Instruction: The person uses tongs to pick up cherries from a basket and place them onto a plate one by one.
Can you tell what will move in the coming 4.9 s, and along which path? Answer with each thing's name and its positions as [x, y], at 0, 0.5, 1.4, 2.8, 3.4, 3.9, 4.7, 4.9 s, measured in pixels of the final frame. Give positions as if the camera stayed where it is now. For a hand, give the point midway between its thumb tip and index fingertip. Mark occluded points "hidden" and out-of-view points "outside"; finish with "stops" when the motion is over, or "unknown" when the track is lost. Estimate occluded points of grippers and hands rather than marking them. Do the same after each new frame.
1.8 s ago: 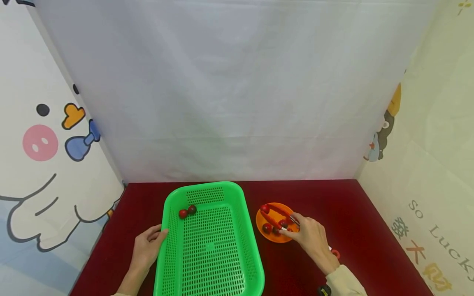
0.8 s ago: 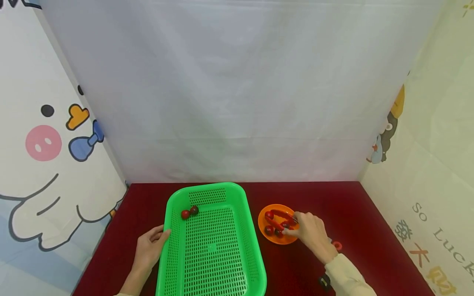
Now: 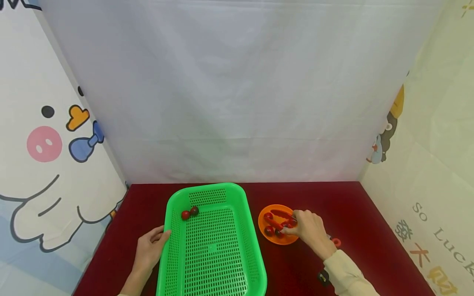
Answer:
red tongs: [287, 220] [284, 214] [273, 203] [246, 200] [237, 201] [230, 202] [222, 205] [219, 206]
right hand: [281, 222] [281, 220] [268, 203] [244, 203] [235, 204] [228, 204] [221, 207] [219, 208]

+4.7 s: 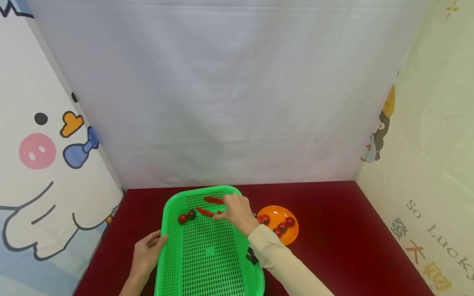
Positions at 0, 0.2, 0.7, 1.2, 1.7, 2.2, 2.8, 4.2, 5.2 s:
red tongs: [219, 207] [216, 209] [214, 211] [212, 213] [209, 215] [207, 216] [209, 215] [218, 212] [229, 211]
dark red cherry tomato: [191, 215] [191, 215] [191, 215] [191, 215] [191, 215] [191, 215] [192, 211] [198, 205] [209, 201]
right hand: [218, 210] [216, 211] [213, 213] [210, 215] [208, 218] [205, 218] [208, 217] [217, 215] [227, 210]

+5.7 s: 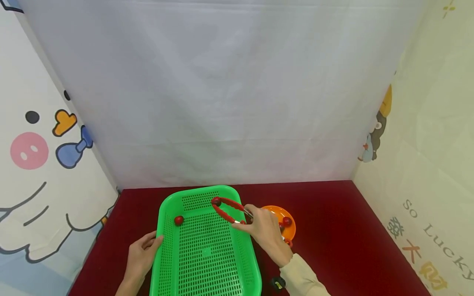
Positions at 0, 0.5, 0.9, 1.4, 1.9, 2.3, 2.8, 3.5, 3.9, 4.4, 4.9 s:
red tongs: [236, 213] [249, 213] [259, 214] [271, 217] [280, 221] [286, 224] [288, 226] [287, 227] [284, 221] [278, 213] [269, 208]
dark red cherry tomato: [216, 201] [230, 201] [239, 201] [250, 204] [260, 210] [266, 214] [268, 220] [269, 224] stops
right hand: [236, 217] [249, 218] [256, 214] [268, 217] [275, 222] [280, 225] [282, 229] [281, 228] [280, 224] [274, 216] [265, 209]

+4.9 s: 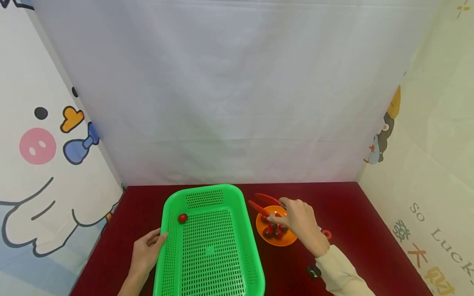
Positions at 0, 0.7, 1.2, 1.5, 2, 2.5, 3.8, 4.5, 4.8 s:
red tongs: [273, 208] [257, 204] [248, 204] [243, 205] [236, 205] [228, 206] [214, 211] [208, 216] [204, 218]
right hand: [268, 209] [254, 206] [246, 209] [241, 209] [234, 209] [227, 209] [212, 213] [207, 218] [204, 221]

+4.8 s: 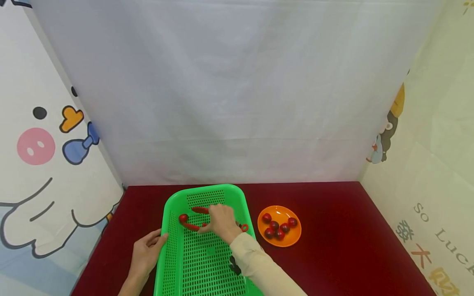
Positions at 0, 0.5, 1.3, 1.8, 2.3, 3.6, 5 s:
red tongs: [205, 219] [203, 220] [205, 219] [206, 218] [210, 218] [230, 216] [256, 212]
red cherry tomato: [184, 219] [184, 219] [186, 215] [187, 214] [190, 213] [209, 208] [236, 198]
right hand: [205, 222] [202, 221] [205, 221] [206, 220] [210, 221] [228, 216] [256, 214]

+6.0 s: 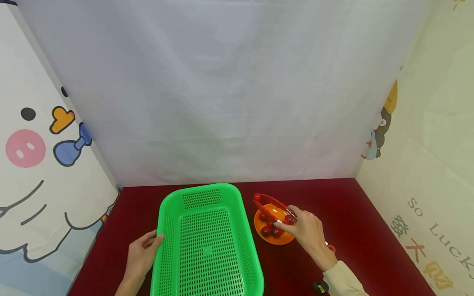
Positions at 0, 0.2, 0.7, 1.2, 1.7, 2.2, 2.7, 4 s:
red tongs: [278, 213] [283, 215] [288, 218] [291, 222] [292, 222] [292, 221] [294, 219] [320, 224]
red cherry tomato: [257, 197] [262, 199] [268, 204] [271, 210] [272, 213] stops
right hand: [275, 213] [279, 215] [284, 217] [286, 221] [286, 222] [286, 222] [288, 220] [314, 224]

